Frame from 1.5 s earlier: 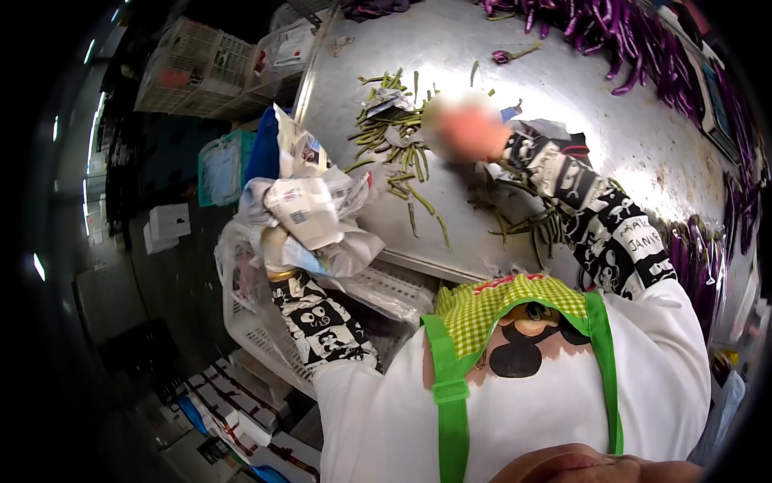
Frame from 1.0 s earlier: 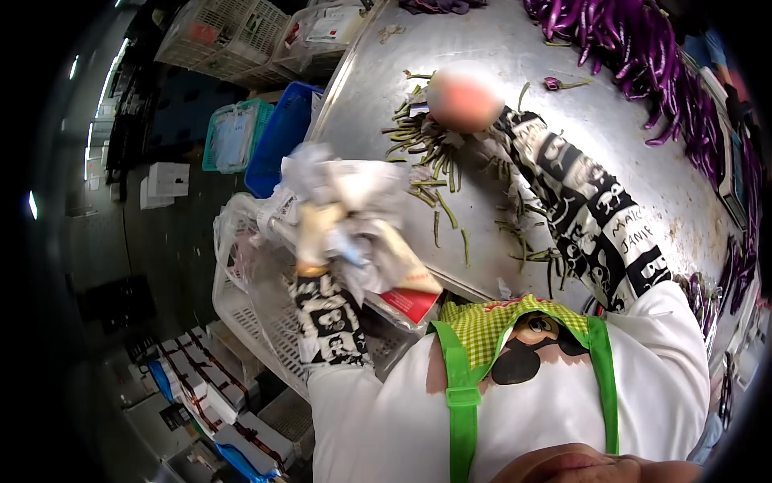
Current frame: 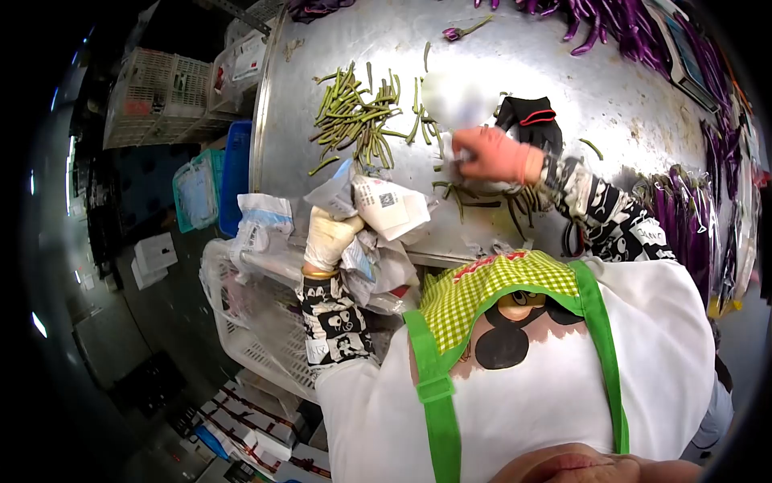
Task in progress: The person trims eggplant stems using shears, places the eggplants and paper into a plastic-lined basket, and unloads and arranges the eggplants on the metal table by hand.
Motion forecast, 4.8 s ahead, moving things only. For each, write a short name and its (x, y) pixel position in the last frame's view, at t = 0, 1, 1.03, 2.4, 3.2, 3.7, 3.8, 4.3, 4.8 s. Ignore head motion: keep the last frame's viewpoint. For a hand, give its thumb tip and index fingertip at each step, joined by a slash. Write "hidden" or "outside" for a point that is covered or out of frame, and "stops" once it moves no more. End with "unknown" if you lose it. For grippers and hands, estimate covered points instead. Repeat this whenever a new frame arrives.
bundle of crumpled paper: (376, 229) (376, 234) (377, 233) (270, 349) (305, 403) (341, 403) (344, 397) (304, 386) (294, 371)
crumpled blue and white paper piece: (263, 221) (263, 221) (263, 221) (263, 221) (263, 221) (241, 216) (223, 228) hidden hidden
left hand: (367, 212)/(363, 184) (366, 226)/(349, 196) (367, 226)/(350, 195) (370, 354)/(356, 346) (417, 393)/(412, 392) (405, 386)/(403, 383) (387, 377)/(386, 373) (321, 359)/(318, 340) (298, 354)/(296, 330)
right hand: (464, 168)/(456, 149) (444, 114)/(443, 106) (444, 114)/(443, 107) (538, 176)/(545, 172) (328, 207)/(321, 197) (260, 212)/(251, 203) (240, 227)/(236, 219) (324, 381)/(293, 369) (351, 355)/(325, 331)

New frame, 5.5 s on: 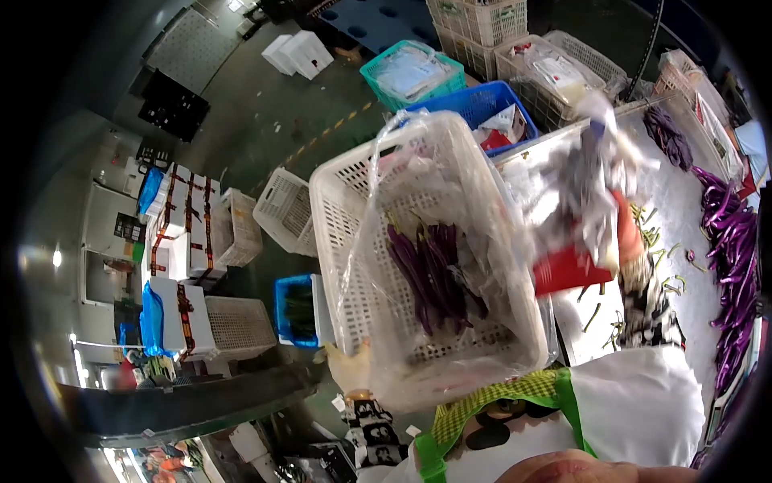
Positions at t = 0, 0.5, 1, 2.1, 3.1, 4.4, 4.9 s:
bundle of crumpled paper: (585, 199) (532, 71) hidden hidden (495, 123) stops
white plastic-lined basket with eggplants: (428, 260) (423, 263) (424, 272) (444, 272) (384, 274) (276, 191) (299, 146)
left hand: (352, 340)/(326, 339) (330, 328)/(338, 333) (321, 323)/(332, 330) (346, 337)/(321, 322) (294, 288)/(297, 282) (221, 198)/(228, 206) (242, 145)/(249, 156)
right hand: (613, 188)/(580, 192) (519, 72)/(519, 53) (490, 100)/(494, 82) (509, 272)/(523, 259) (432, 310)/(436, 286) (291, 181)/(301, 178) (318, 136)/(330, 134)

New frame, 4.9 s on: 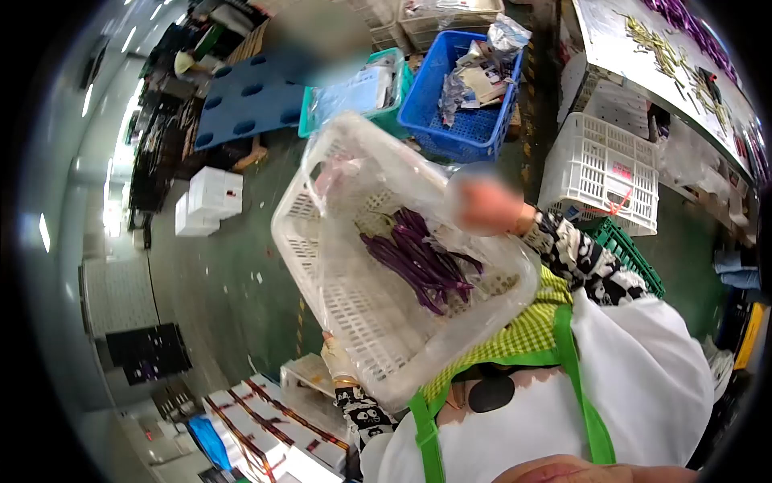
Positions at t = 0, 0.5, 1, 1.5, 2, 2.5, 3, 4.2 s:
white plastic-lined basket with eggplants: (404, 260) (364, 163) (329, 143) (283, 182) (298, 202) (321, 182) (327, 183) (327, 183)
left hand: (322, 333)/(340, 334) (299, 221)/(296, 222) (266, 194)/(266, 194) (249, 223)/(253, 226) (272, 240)/(274, 249) (306, 213)/(294, 216) (360, 127)/(345, 119) (419, 97)/(415, 93)
right hand: (460, 216)/(457, 203) (414, 99)/(414, 96) (367, 80)/(366, 77) (296, 137)/(297, 133) (303, 168)/(303, 161) (343, 162)/(346, 150) (470, 76)/(494, 73) (455, 82)/(462, 85)

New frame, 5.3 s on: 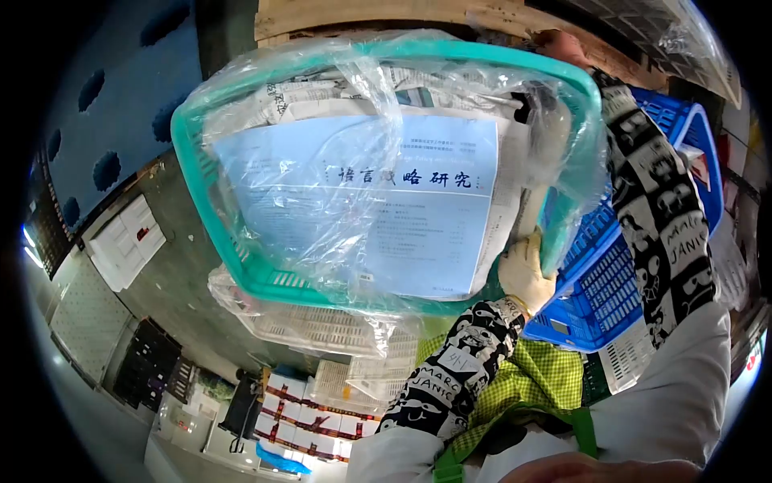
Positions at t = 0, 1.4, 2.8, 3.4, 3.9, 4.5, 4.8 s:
teal basket of eggplants: (386, 179) (379, 197) (383, 270) outside outside outside outside
clear plastic liner: (368, 169) (319, 265) outside stops
left hand: (551, 259)/(536, 227) (229, 278)/(217, 275) (222, 316)/(228, 319) (191, 474)/(209, 479) outside outside outside
right hand: (531, 51)/(536, 34) (543, 195)/(553, 188) (569, 205)/(570, 204) (564, 458)/(574, 428) outside outside outside/(533, 482)

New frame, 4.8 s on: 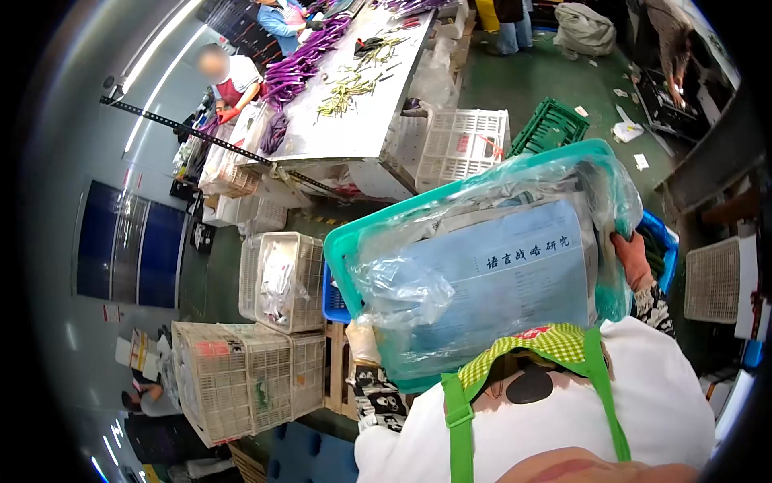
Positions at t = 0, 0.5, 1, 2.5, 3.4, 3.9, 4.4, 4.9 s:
teal basket of eggplants: (480, 266) (469, 191) (464, 139) (460, 132) stops
light blue printed paper cover: (482, 287) (482, 287) (482, 287) (482, 287) (369, 178) (286, 255) (388, 137) (388, 137)
clear plastic liner: (428, 278) (428, 278) (428, 278) (436, 228) (473, 56) (448, 137) (503, 168) (504, 167)
newspaper sheet: hidden hidden hidden hidden (444, 43) (444, 43) (426, 78) (404, 85)
left hand: (367, 316)/(370, 311) (372, 256)/(379, 258) (406, 247)/(412, 245) (463, 282)/(445, 291) (395, 175)/(372, 179) (302, 237)/(283, 264) (441, 128)/(419, 124) (346, 131)/(350, 136)
right hand: (612, 236)/(612, 231) (585, 134)/(585, 130) (500, 55)/(499, 55) (478, 68)/(472, 61) (528, 115)/(493, 91) (499, 111)/(472, 94) (568, 101)/(563, 99) (562, 100)/(557, 96)

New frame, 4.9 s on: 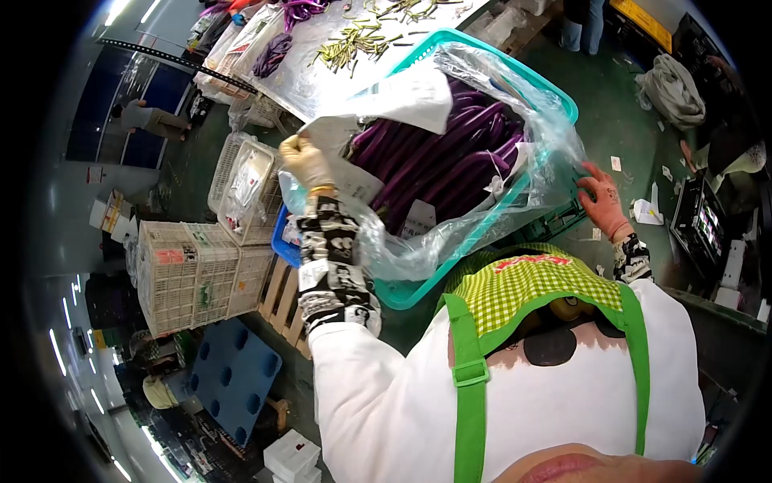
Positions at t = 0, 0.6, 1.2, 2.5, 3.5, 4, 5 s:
teal basket of eggplants: (440, 167) (440, 167) (440, 167) (440, 167) (517, 142) (522, 121) (487, 85)
newspaper sheet: (380, 111) (237, 153) (323, 249) hidden hidden hidden hidden
small white paper scrap: (419, 219) (419, 219) (419, 219) (449, 222) (527, 117) (540, 153) (548, 148)
left hand: (304, 132)/(307, 139) (195, 185)/(194, 188) (432, 241)/(420, 205) (457, 232)/(456, 227) (561, 115)/(531, 117) (553, 115)/(546, 123) (556, 127)/(559, 138)
right hand: (583, 195)/(581, 187) (586, 189)/(585, 174) (533, 206)/(511, 182) (578, 238)/(578, 227) (679, 217)/(676, 212) (670, 164)/(664, 159) outside

